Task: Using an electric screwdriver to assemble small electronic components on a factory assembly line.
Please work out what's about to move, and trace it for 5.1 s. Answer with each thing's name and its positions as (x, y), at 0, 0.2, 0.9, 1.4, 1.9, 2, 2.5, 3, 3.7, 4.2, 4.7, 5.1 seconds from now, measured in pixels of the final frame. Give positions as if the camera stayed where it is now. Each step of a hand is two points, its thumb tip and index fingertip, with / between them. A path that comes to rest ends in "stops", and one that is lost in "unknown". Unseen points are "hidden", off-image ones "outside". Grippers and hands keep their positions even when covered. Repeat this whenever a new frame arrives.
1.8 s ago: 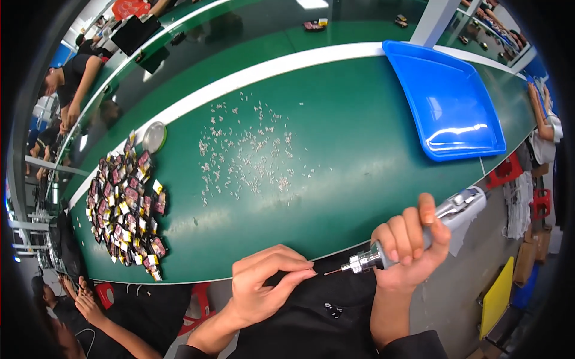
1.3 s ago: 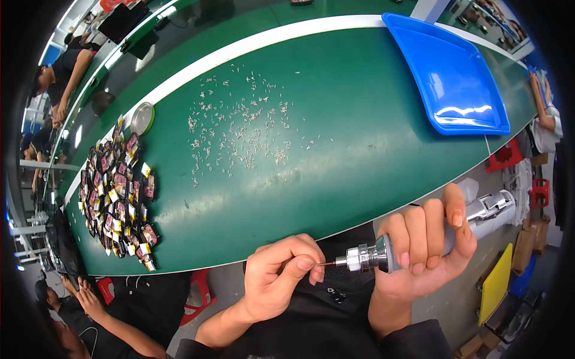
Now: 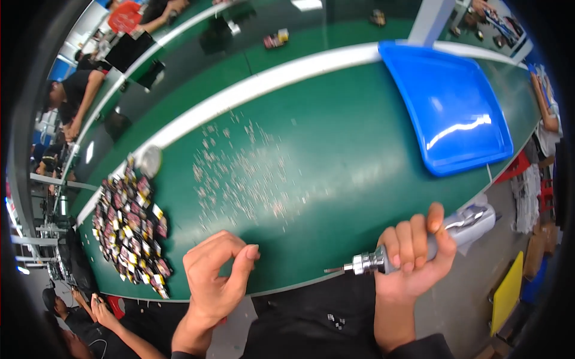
silver-grey electric screwdriver: (427, 241) (414, 224) (411, 228) (408, 236) (361, 281) (355, 285) (344, 284) (367, 268) (316, 260) (339, 273) (380, 230) (383, 231)
small black and pink electronic component: (276, 39) (276, 39) (268, 46) (272, 271) (282, 266) (284, 267) (285, 266) (290, 269) (292, 268) (280, 273) hidden hidden
left hand: (252, 246)/(252, 251) (255, 142)/(253, 138) (263, 57)/(266, 39) (262, 271)/(274, 245) (275, 277)/(279, 257) (278, 276)/(283, 259) (282, 279)/(286, 263) (281, 288)/(286, 270) (284, 286)/(287, 270) (280, 293)/(279, 268) (141, 230)/(125, 211) (200, 193)/(198, 183)
right hand: (444, 225)/(435, 226) (412, 210)/(406, 207) (396, 220)/(387, 221) (412, 229)/(404, 229) (350, 282)/(344, 280) (333, 286)/(329, 283) (321, 288)/(317, 284) (387, 267)/(379, 265) (301, 272)/(326, 266) (314, 297)/(337, 276) (378, 223)/(371, 231) (379, 228)/(371, 235)

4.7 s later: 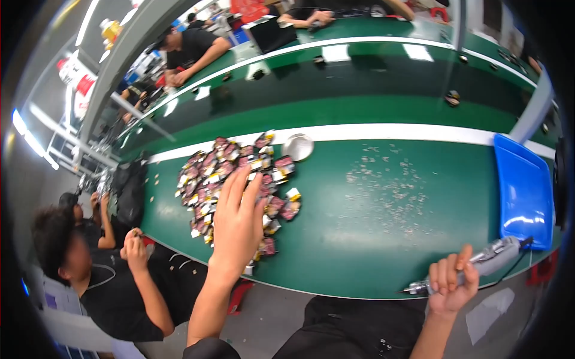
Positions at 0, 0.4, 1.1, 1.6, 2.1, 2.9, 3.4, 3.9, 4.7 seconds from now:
silver-grey electric screwdriver: (469, 267) (469, 269) (477, 286) (472, 307) (475, 301) (472, 269) (472, 269) (479, 278) (435, 310)
small black and pink electronic component: (453, 98) (453, 98) (453, 98) (453, 98) (453, 98) (453, 98) (419, 96) (453, 191) (405, 281)
left hand: (262, 202)/(259, 178) (337, 195)/(341, 186) (379, 291)/(375, 299) (391, 309)/(396, 315) (400, 308)/(396, 310) (402, 118)/(400, 108) (405, 102)/(405, 87) (396, 203)/(428, 182) (381, 289)/(390, 276)
right hand: (470, 261)/(462, 267) (467, 266)/(460, 270) (488, 281)/(480, 284) (501, 300)/(492, 302) (499, 295)/(489, 299) (474, 259)/(466, 263) (467, 264)/(458, 268) (476, 275)/(467, 280) (418, 310)/(413, 310)

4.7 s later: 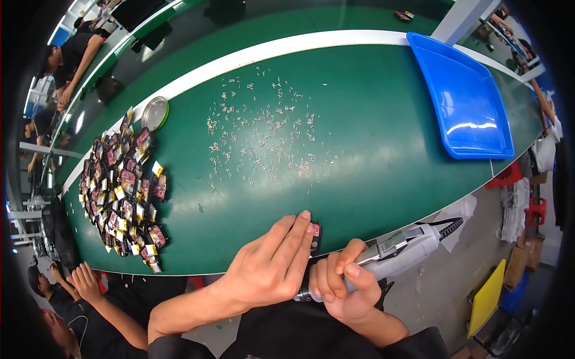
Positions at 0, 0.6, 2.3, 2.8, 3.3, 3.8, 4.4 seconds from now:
silver-grey electric screwdriver: (377, 261) (417, 255) (436, 207) (425, 206) (426, 209) (453, 242) (450, 247)
left hand: (296, 246)/(300, 228) (299, 261)/(307, 237) (132, 205)/(114, 178) (205, 157)/(209, 142) (204, 184)/(200, 184) (319, 266)/(325, 264) (327, 274)/(336, 277)
right hand: (352, 266)/(345, 268) (403, 261)/(391, 264) (425, 208)/(415, 205) (411, 210)/(402, 207) (411, 211)/(403, 209) (472, 233)/(465, 235) (471, 237)/(462, 239)

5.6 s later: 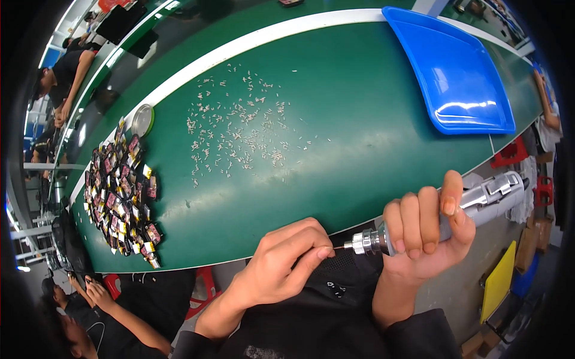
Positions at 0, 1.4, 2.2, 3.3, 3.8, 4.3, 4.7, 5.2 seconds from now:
silver-grey electric screwdriver: (440, 218) (415, 184) (404, 204) (381, 243) (358, 207) (330, 206) (337, 215) (396, 185)
small black and pink electronic component: (289, 2) (274, 11) (250, 223) (262, 231) (265, 226) (264, 228) (270, 239) (74, 214)
left hand: (328, 248)/(324, 250) (270, 21)/(259, 5) (250, 242)/(259, 216) (271, 255)/(275, 231) (272, 252)/(275, 235) (270, 253)/(276, 231) (276, 254)/(281, 226) (93, 215)/(84, 203)
right hand: (458, 206)/(449, 209) (402, 186)/(392, 186) (411, 198)/(406, 199) (371, 251)/(357, 253) (371, 198)/(354, 207) (274, 236)/(297, 227) (294, 248)/(306, 237) (402, 173)/(394, 176)

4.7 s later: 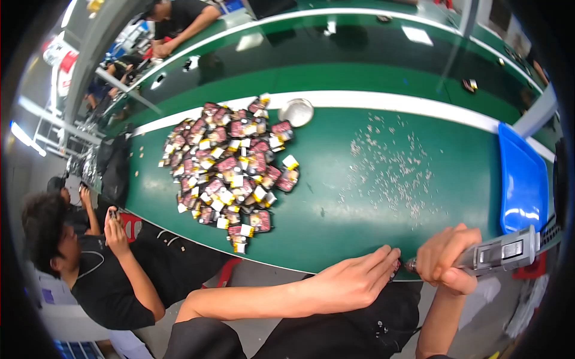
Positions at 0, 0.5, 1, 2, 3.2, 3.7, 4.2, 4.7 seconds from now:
silver-grey electric screwdriver: (476, 256) (475, 255) (473, 260) (476, 260) (489, 275) (489, 276) stops
small black and pink electronic component: (395, 267) (177, 149) hidden hidden hidden hidden hidden hidden
left hand: (372, 281)/(389, 260) (180, 162)/(176, 145) (330, 166)/(335, 151) (370, 208)/(375, 202) (414, 270)/(413, 277) (418, 274)/(420, 282) (422, 279)/(419, 287) (420, 282)/(419, 286)
right hand: (450, 270)/(447, 267) (482, 248)/(476, 249) (473, 258)/(469, 256) (478, 256)/(472, 256) (508, 264)/(505, 261) (506, 271)/(502, 269) (510, 276)/(505, 276) (503, 276)/(500, 275)

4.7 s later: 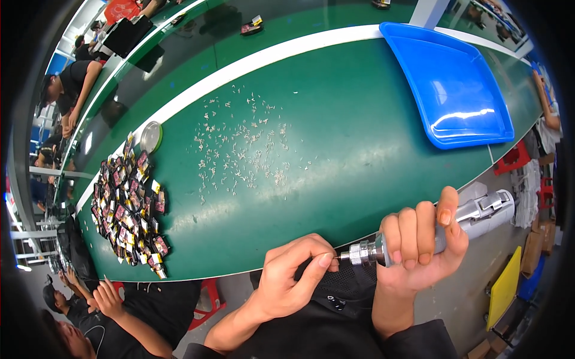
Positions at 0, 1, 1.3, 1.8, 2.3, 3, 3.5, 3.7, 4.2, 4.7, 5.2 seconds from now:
silver-grey electric screwdriver: (436, 231) (397, 197) (397, 198) (393, 227) (366, 254) (346, 260) (376, 259) (381, 231) (342, 214) (347, 206) (402, 201)
small black and pink electronic component: (252, 26) (245, 35) (230, 43) (249, 233) (259, 242) (265, 234) (265, 231) (263, 231) (265, 230) (264, 244) (108, 249)
left hand: (329, 256)/(330, 261) (243, 43)/(235, 29) (226, 58)/(230, 38) (261, 249)/(274, 221) (272, 252)/(279, 229) (279, 258)/(284, 236) (278, 264)/(285, 241) (279, 263)/(284, 243) (280, 265)/(284, 247) (281, 269)/(284, 239) (138, 244)/(126, 224)
right hand: (455, 219)/(446, 220) (388, 195)/(378, 193) (390, 190)/(383, 193) (393, 222)/(386, 220) (354, 259)/(346, 258) (313, 271)/(305, 266) (365, 271)/(355, 268) (423, 232)/(390, 234) (362, 201)/(356, 214) (283, 237)/(309, 231) (398, 199)/(391, 200)

